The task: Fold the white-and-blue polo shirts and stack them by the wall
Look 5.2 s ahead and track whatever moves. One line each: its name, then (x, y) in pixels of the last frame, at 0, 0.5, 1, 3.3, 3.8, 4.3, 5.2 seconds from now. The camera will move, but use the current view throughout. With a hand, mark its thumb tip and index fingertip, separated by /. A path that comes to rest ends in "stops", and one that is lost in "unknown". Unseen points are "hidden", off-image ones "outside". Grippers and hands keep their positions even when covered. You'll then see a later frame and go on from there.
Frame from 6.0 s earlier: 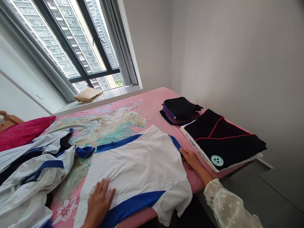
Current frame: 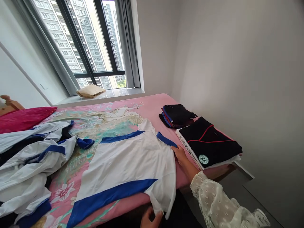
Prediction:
white-and-blue polo shirt: (131, 163) (133, 165) (133, 169) (124, 165) (128, 157) (129, 152) (130, 157)
left hand: (163, 209)/(161, 207) (128, 225)/(128, 226) (77, 223)/outside (93, 192)/(92, 180) unknown

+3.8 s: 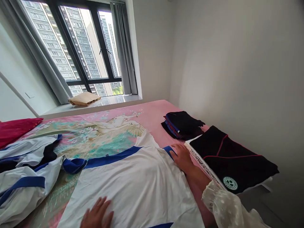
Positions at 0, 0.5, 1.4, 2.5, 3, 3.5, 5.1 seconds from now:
white-and-blue polo shirt: (133, 186) (133, 176) (133, 182) (133, 174) (131, 177) (129, 176) (137, 176)
right hand: (170, 152)/(170, 147) (166, 142)/(165, 140) (151, 147)/(150, 142) (150, 144)/(150, 141) (139, 138)/(138, 138) (136, 160)/(134, 153) (164, 157)/(163, 150)

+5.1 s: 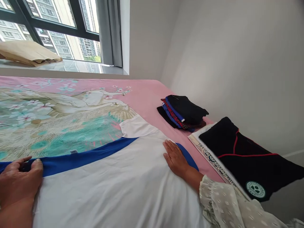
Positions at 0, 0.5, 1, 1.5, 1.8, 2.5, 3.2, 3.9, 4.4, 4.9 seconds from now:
white-and-blue polo shirt: (126, 184) (116, 194) (125, 216) outside outside outside outside outside outside outside
right hand: (166, 154)/(164, 143) (166, 155)/(165, 145) (167, 158)/(165, 147) (167, 158)/(165, 148) (166, 159)/(165, 148) (198, 222)/(191, 192) (229, 224)/(218, 198) outside outside (202, 216)/(201, 189)

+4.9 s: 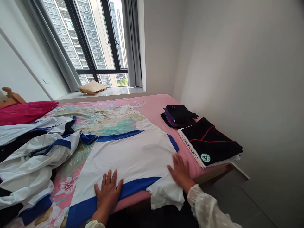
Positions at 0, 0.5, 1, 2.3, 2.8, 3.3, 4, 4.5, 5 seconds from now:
white-and-blue polo shirt: (131, 160) (131, 163) (133, 162) (137, 154) (135, 154) (134, 157) (134, 161) (133, 163) (133, 165)
left hand: (119, 182)/(115, 172) (120, 183)/(115, 174) (83, 177)/(81, 170) (107, 140)/(105, 137) (130, 139)/(129, 134) (140, 155)/(141, 146) (115, 186)/(115, 174) (95, 225)/(101, 201) (81, 226)/(94, 208)
right hand: (168, 166)/(173, 157) (141, 168)/(140, 158) (145, 165)/(145, 156) (146, 164)/(143, 153) (145, 163)/(143, 153) (146, 163)/(144, 153) (141, 169)/(143, 158) (167, 191)/(164, 178) (155, 197)/(146, 192)

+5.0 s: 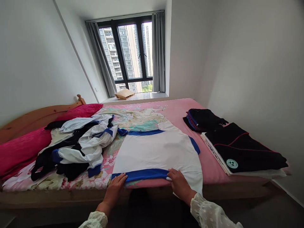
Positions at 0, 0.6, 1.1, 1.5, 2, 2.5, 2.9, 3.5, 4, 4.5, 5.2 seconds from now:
left hand: (121, 184)/(128, 176) (110, 187)/(119, 179) (111, 187)/(116, 181) (112, 182)/(116, 176) (112, 179)/(116, 175) (145, 176)/(151, 171) (147, 158)/(147, 152) (164, 176)/(168, 171) (145, 179)/(149, 176) (141, 182)/(142, 177) (132, 184)/(137, 179)
right hand: (175, 182)/(167, 177) (181, 181)/(176, 182) (185, 197)/(179, 194) (184, 191)/(173, 182) (175, 183)/(173, 182) (175, 184)/(169, 182) (178, 190)/(174, 192) (175, 189)/(173, 191) (174, 188)/(171, 189) (167, 167)/(163, 163) (164, 180)/(162, 179)

